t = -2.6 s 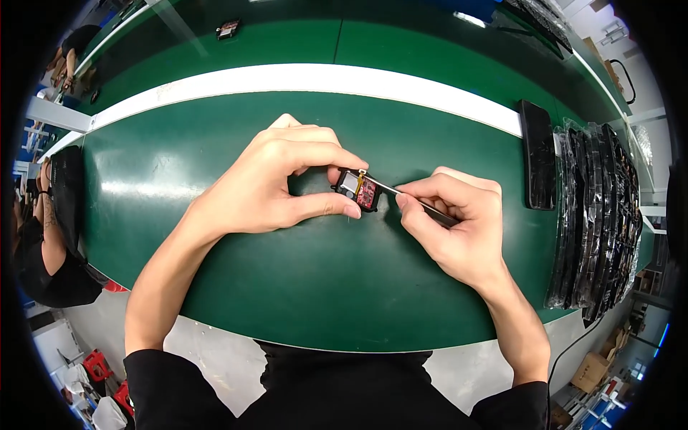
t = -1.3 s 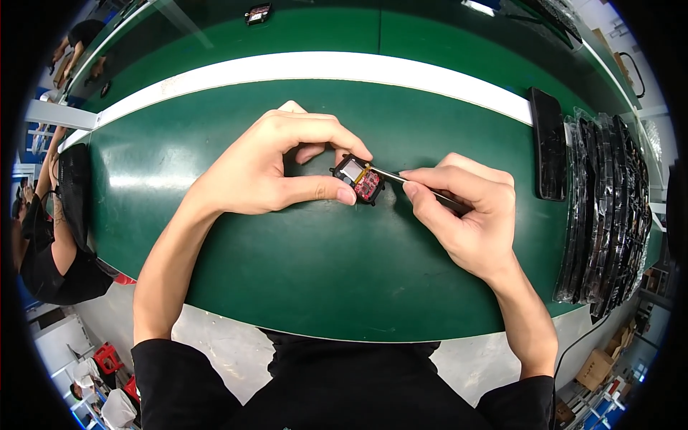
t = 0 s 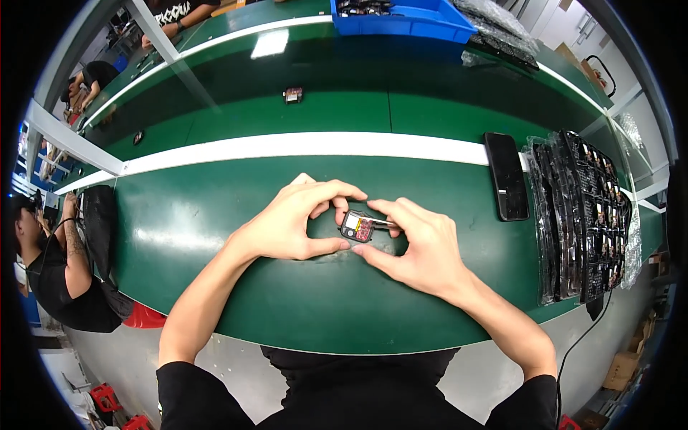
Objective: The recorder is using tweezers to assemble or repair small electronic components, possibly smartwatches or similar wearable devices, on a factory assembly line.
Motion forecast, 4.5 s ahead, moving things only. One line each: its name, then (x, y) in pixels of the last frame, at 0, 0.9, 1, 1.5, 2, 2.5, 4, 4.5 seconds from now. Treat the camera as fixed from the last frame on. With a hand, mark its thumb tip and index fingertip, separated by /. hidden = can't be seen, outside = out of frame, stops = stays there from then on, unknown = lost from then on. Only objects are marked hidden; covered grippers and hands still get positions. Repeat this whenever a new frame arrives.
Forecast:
metal tweezers: (385, 224) (605, 174) (602, 176) (570, 182) (406, 199) (401, 220) (390, 232) (393, 237)
open black smartwatch case: (357, 226) (598, 170) (597, 171) hidden hidden hidden hidden hidden
open black smartwatch case: (294, 95) (314, 92) (318, 90) (354, 116) (353, 213) (361, 228) (355, 226) (355, 232)
left hand: (339, 248)/(362, 199) (313, 103)/(302, 85) (317, 101)/(308, 82) (350, 125)/(352, 94) (344, 236)/(342, 188) (345, 252)/(358, 212) (347, 248)/(356, 217) (341, 251)/(355, 222)
right hand: (364, 246)/(373, 206) (595, 176)/(604, 179) (592, 176)/(602, 181) (568, 187)/(557, 172) (405, 201)/(394, 202) (399, 221)/(394, 219) (389, 235)/(387, 226) (388, 237)/(385, 231)

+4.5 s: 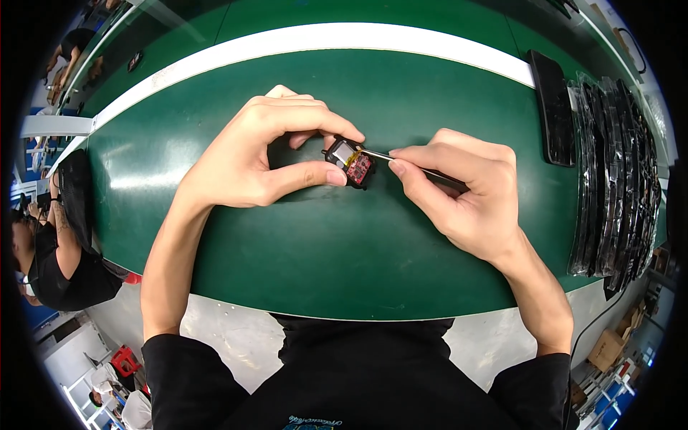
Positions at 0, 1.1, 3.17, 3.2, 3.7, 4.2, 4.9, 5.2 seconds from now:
metal tweezers: (411, 166) (411, 171) (424, 147) (425, 146) (396, 174) (397, 159) (632, 276) (631, 280)
open black smartwatch case: (350, 162) (348, 165) (352, 163) (352, 163) (369, 170) (382, 167) (630, 265) (629, 262)
open black smartwatch case: (134, 61) (134, 61) (134, 61) (134, 61) (134, 61) (134, 61) (201, 28) (226, 32)
left hand: (337, 182)/(356, 142) (334, 192)/(348, 154) (332, 190)/(357, 140) (334, 189)/(359, 139) (340, 195)/(383, 127) (320, 146)/(340, 100) (203, 26)/(200, 10) (233, 26)/(237, 7)
right hand: (404, 165)/(399, 156) (403, 170)/(399, 164) (419, 151)/(421, 147) (418, 148)/(421, 142) (369, 199)/(377, 150) (385, 193)/(392, 150) (623, 260)/(635, 254) (629, 263)/(637, 254)

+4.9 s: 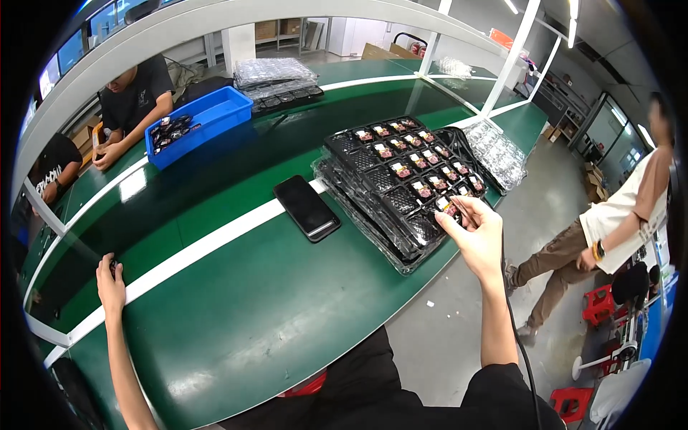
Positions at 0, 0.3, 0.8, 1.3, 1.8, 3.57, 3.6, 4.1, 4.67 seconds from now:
metal tweezers: (460, 211) (459, 215) (253, 276) (227, 287) (237, 292) (231, 305) (231, 305) (235, 309) (236, 311)
open black smartwatch case: (113, 263) (132, 266) (200, 308) (197, 306) (201, 313) (197, 315) (197, 315) (199, 319) (202, 320)
left hand: (116, 265)/(110, 252) (135, 266)/(131, 253) (223, 318)/(207, 291) (218, 324)/(207, 295) (219, 339)/(210, 311) (213, 338)/(207, 308) (213, 340)/(207, 309) (214, 342)/(211, 313) (215, 341)/(210, 320)
right hand: (436, 217)/(446, 200) (438, 214)/(446, 198) (246, 283)/(244, 281) (222, 290)/(218, 290) (232, 297)/(229, 297) (230, 307)/(224, 304) (229, 307)/(224, 305) (233, 311)/(229, 309) (233, 315)/(228, 313)

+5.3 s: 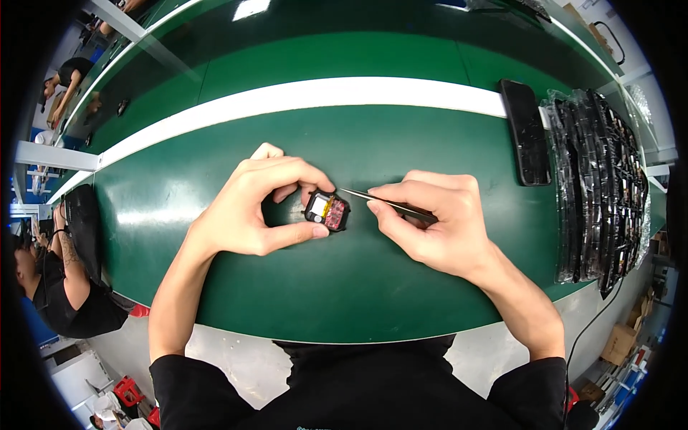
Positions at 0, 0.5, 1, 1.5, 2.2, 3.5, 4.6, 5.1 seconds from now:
metal tweezers: (389, 204) (345, 216) (344, 214) (386, 199) (603, 107) (403, 179) (398, 196) (395, 204)
open black smartwatch case: (327, 211) (323, 203) (333, 201) (381, 196) (593, 104) (612, 119) hidden hidden
open black smartwatch case: (123, 106) (123, 106) (123, 106) (123, 106) (123, 106) (156, 90) (347, 205) (345, 206)
left hand: (315, 239)/(326, 193) (308, 230)/(310, 184) (316, 226)/(323, 172) (310, 232)/(325, 181) (317, 226)/(327, 194) (169, 90)/(153, 89) (344, 229)/(352, 182) (344, 232)/(349, 186)
right hand: (377, 208)/(371, 200) (340, 230)/(345, 194) (339, 228)/(344, 188) (372, 219)/(394, 178) (589, 111)/(599, 115) (390, 186)/(394, 157) (391, 200)/(385, 186) (389, 207)/(383, 199)

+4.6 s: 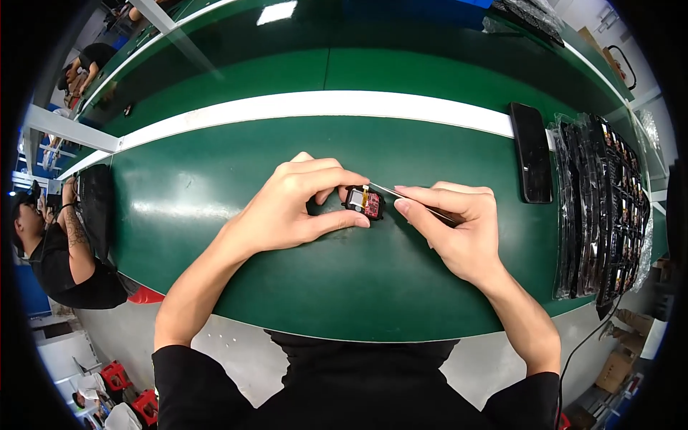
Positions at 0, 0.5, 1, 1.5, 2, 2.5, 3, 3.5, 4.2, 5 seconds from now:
metal tweezers: (411, 201) (408, 209) (407, 210) (403, 207) (409, 215) (408, 217) (407, 219) (404, 224) (402, 204) (368, 211)
open black smartwatch case: (364, 202) (363, 203) (366, 201) (361, 203) (357, 211) (354, 215) (358, 218) (361, 218) (372, 216) (394, 241)
left hand: (357, 230)/(368, 185) (356, 232)/(366, 189) (356, 229)/(361, 188) (355, 230)/(361, 189) (347, 238)/(361, 196) (347, 240)/(360, 200) (348, 238)/(358, 206) (347, 239)/(357, 207) (348, 239)/(364, 196) (328, 232)/(336, 179)
right hand: (404, 205)/(400, 191) (402, 211)/(397, 204) (400, 212)/(396, 196) (401, 209)/(395, 195) (404, 216)/(396, 205) (402, 217)/(397, 210) (400, 217)/(396, 213) (395, 223)/(391, 215) (385, 221)/(389, 195) (369, 239)/(382, 217)

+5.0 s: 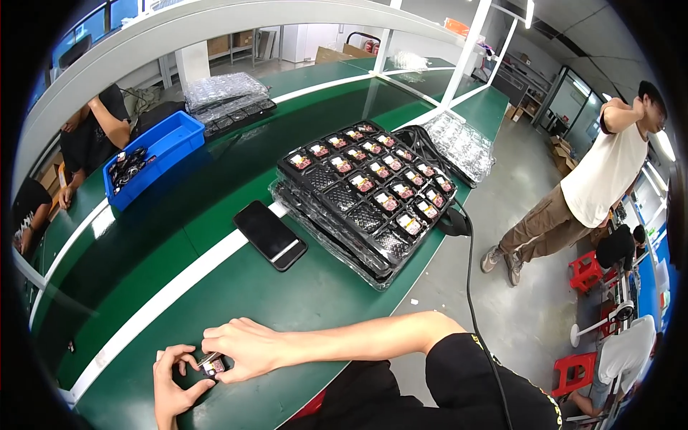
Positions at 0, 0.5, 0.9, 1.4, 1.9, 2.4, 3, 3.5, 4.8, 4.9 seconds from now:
metal tweezers: (212, 358) (233, 337) (345, 158) (277, 287) (241, 314) (226, 309) (224, 340) stops
open black smartwatch case: (213, 367) (222, 337) (345, 164) hidden hidden hidden hidden hidden hidden hidden
open black smartwatch case: (71, 346) (71, 346) (71, 346) (71, 346) (79, 337) (175, 354) (177, 357) (180, 355) (180, 360) (180, 362)
left hand: (213, 384)/(189, 352) (215, 385)/(199, 360) (217, 376)/(206, 358) (182, 344)/(175, 337) (85, 331)/(79, 340) (206, 361)/(192, 335) (213, 371)/(199, 343) (212, 376)/(197, 345) (207, 380)/(196, 352) (208, 382)/(197, 353)
right hand: (227, 372)/(222, 355) (236, 353)/(227, 321) (323, 177)/(342, 159) (264, 305)/(272, 291) (233, 321)/(247, 313) (225, 313)/(227, 313) (223, 343)/(224, 343) (221, 343)/(221, 342) (218, 346)/(215, 345) (220, 347)/(218, 346)

